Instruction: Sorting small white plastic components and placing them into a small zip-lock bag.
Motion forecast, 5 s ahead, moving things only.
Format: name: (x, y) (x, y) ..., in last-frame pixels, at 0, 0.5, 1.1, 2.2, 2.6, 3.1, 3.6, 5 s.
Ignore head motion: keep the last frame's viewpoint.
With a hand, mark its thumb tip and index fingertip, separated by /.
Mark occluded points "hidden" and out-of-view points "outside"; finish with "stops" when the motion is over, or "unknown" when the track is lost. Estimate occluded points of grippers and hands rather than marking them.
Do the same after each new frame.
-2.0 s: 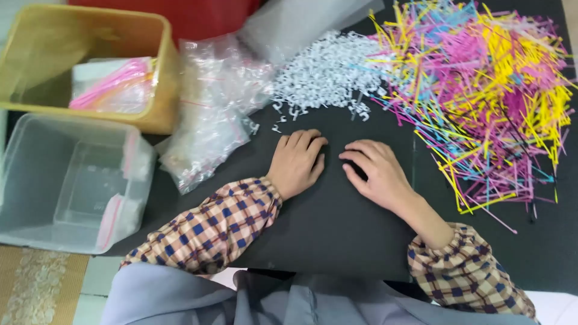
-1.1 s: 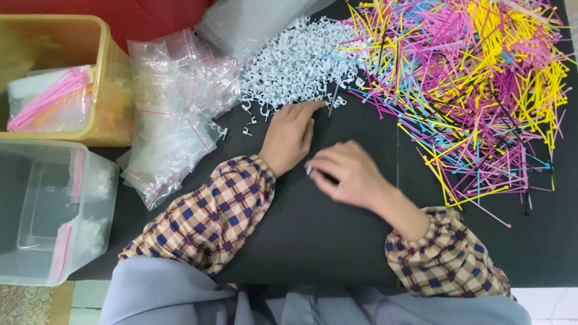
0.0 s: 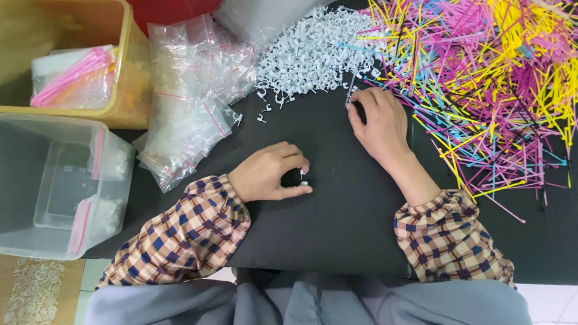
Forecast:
white plastic cable clip: (304, 183) (304, 183) (304, 183) (286, 199) stops
small white cable clip: (303, 172) (302, 169) (282, 191) stops
small white cable clip: hidden hidden (282, 136) (285, 162) stops
white plastic cable clip: hidden hidden hidden hidden hidden hidden (293, 114) (283, 139)
left hand: (310, 187)/(306, 170) (308, 174)/(303, 164) (278, 138)/(278, 133) (287, 165)/(292, 160) (286, 173)/(291, 164) (269, 130)/(273, 113) (278, 123)/(283, 112) (271, 117)/(283, 105)
right hand: (351, 105)/(352, 99) (356, 108)/(354, 106) (306, 130)/(298, 124) (282, 202)/(280, 198) (283, 201)/(280, 196) (298, 127)/(290, 114) (296, 118)/(294, 110) (310, 109)/(311, 88)

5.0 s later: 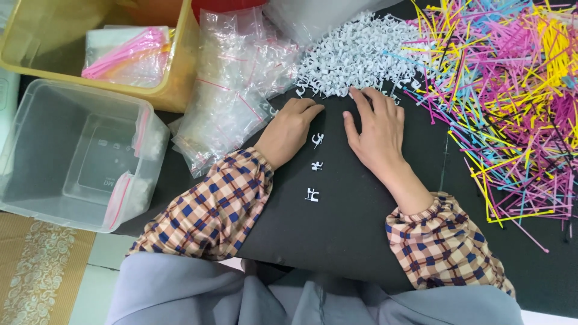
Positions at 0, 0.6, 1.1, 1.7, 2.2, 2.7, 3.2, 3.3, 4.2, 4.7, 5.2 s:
white plastic cable clip: (353, 91) (351, 144) (352, 164) (345, 200) stops
small white cable clip: hidden (341, 124) (344, 154) (349, 191) (345, 183) stops
white plastic cable clip: hidden hidden hidden hidden hidden (357, 89) (355, 114) (355, 115) (372, 107) (370, 116) (353, 140)
left hand: (308, 115)/(321, 105) (335, 124)/(345, 113) (342, 160)/(358, 139) (341, 196)/(341, 188) (340, 187)/(341, 180) (330, 101)/(335, 89) (329, 103)/(334, 97) (327, 104)/(334, 97) (335, 112)/(334, 108) (353, 140)/(348, 138) (345, 150)/(347, 135)
right hand: (349, 113)/(353, 92) (353, 147)/(348, 139) (360, 172)/(356, 154) (349, 202)/(352, 198) (346, 192)/(346, 178) (354, 106)/(359, 89) (360, 117)/(357, 111) (364, 118)/(358, 112) (376, 109)/(374, 98) (377, 113)/(375, 105) (363, 135)/(360, 131)

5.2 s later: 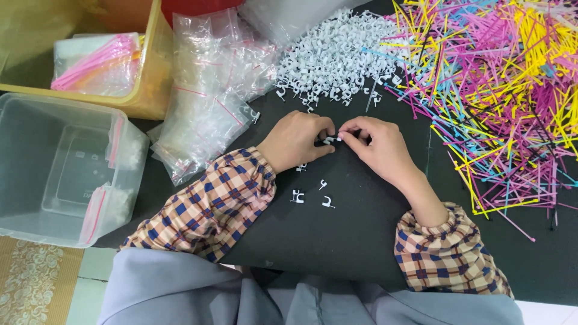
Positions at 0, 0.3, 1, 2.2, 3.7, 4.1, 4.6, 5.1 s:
white plastic cable clip: (336, 139) (339, 144) (334, 167) (330, 170) stops
small white cable clip: hidden hidden hidden hidden (346, 116) (332, 141) (329, 146) (327, 145)
left hand: (328, 149)/(330, 135) (332, 155)/(333, 136) (324, 165)/(326, 162) (324, 203)/(328, 190) (336, 115)/(340, 105) (323, 140)/(322, 132) (320, 145)/(320, 138) (316, 104)/(325, 93)
right hand: (346, 134)/(342, 130) (344, 137)/(338, 134) (342, 163)/(340, 160) (336, 177)/(329, 162) (349, 123)/(351, 109) (337, 141)/(335, 140) (336, 148)/(333, 139) (347, 121)/(348, 97)

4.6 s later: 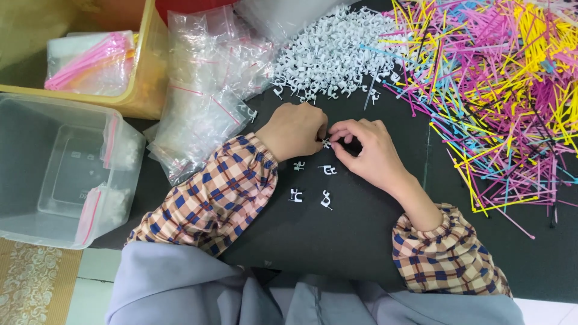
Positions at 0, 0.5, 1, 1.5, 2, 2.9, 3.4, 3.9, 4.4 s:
white plastic cable clip: hidden hidden (350, 108) (359, 117) (351, 118) (357, 178) stops
left hand: (319, 143)/(318, 136) (314, 102)/(323, 90) (332, 104)/(332, 96) (337, 116)/(338, 113) (328, 109)/(329, 104) (350, 172)/(350, 168) (350, 176)/(350, 173) (319, 108)/(326, 94) (324, 108)/(331, 95)
right hand: (335, 146)/(331, 137) (345, 119)/(346, 94) (351, 120)/(351, 114) (368, 120)/(360, 111) (359, 119)/(352, 114) (363, 176)/(361, 174) (360, 178)/(360, 179) (346, 121)/(347, 96) (348, 121)/(346, 109)

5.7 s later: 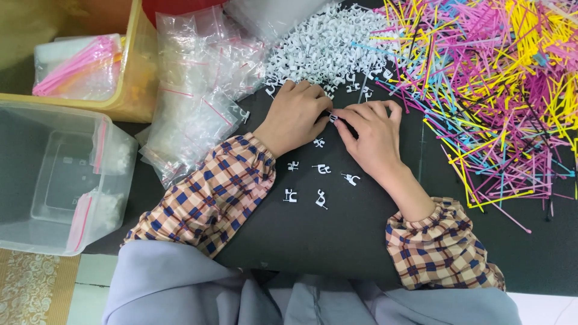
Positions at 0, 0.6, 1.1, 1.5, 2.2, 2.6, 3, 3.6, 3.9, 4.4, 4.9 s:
white plastic cable clip: (332, 117) (348, 154) (348, 157) (349, 154) (348, 141) (342, 105) hidden hidden hidden hidden hidden
left hand: (324, 119)/(326, 109) (341, 157)/(342, 152) (340, 152)/(344, 150) (331, 140)/(334, 134) (329, 139)/(333, 135) (317, 121)/(319, 108) (311, 116)/(314, 109) (298, 127)/(294, 126) (304, 130)/(300, 127) (257, 137)/(254, 113) (230, 124)/(220, 106)
right hand: (339, 119)/(337, 113) (354, 154)/(355, 153) (357, 158)/(356, 154) (357, 154)/(354, 147) (351, 147)/(348, 136) (363, 107)/(365, 78) (353, 122)/(338, 107) (355, 159)/(353, 138) (350, 158)/(351, 144) (306, 138)/(305, 127) (236, 125)/(230, 102)

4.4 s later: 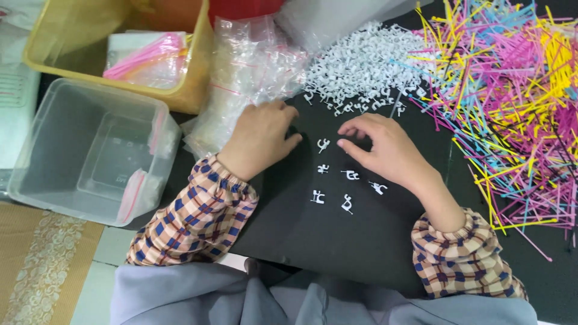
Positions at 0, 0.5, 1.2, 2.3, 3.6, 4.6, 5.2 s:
white plastic cable clip: hidden (277, 115) hidden (380, 176) (384, 183) stops
left hand: (294, 138)/(293, 116) (267, 123)/(261, 106) (292, 122)/(294, 105) (352, 122)/(364, 113) (356, 123)/(358, 122) (373, 169)/(384, 165) (333, 162)/(340, 141)
right hand: (341, 144)/(341, 133) (276, 124)/(272, 103) (301, 126)/(300, 112) (390, 180)/(389, 173) (383, 190)/(380, 180) (394, 162)/(394, 159) (381, 149)/(379, 142)

